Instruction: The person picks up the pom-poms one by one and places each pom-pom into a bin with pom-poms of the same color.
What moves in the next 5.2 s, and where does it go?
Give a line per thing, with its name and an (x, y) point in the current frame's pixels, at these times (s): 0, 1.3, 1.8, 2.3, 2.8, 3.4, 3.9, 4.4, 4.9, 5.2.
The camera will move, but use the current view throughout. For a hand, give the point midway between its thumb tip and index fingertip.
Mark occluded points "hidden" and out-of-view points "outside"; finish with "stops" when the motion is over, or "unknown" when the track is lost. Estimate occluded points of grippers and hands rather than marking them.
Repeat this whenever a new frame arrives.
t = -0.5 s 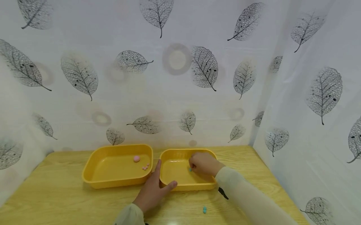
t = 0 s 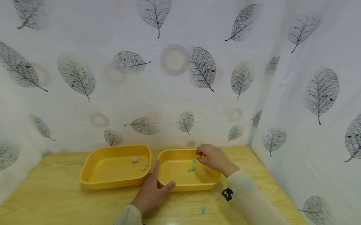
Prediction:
right hand: (196, 159) (202, 183) (200, 201) (204, 211) (204, 213) (199, 211) (195, 210) (191, 209) (191, 208) (194, 203)

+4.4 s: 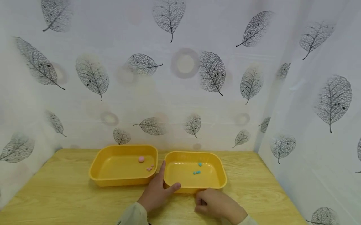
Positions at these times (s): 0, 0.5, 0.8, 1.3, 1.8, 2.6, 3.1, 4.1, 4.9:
right hand: (196, 211) (197, 210) (199, 204) (205, 182) (209, 178) (206, 171) (205, 170) (207, 172) (202, 200)

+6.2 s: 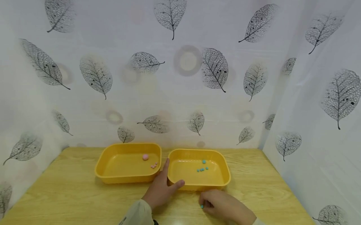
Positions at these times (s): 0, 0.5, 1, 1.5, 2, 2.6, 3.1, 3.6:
right hand: (202, 210) (201, 211) (202, 211) (202, 211) (203, 212) (212, 188) (217, 175) (212, 170)

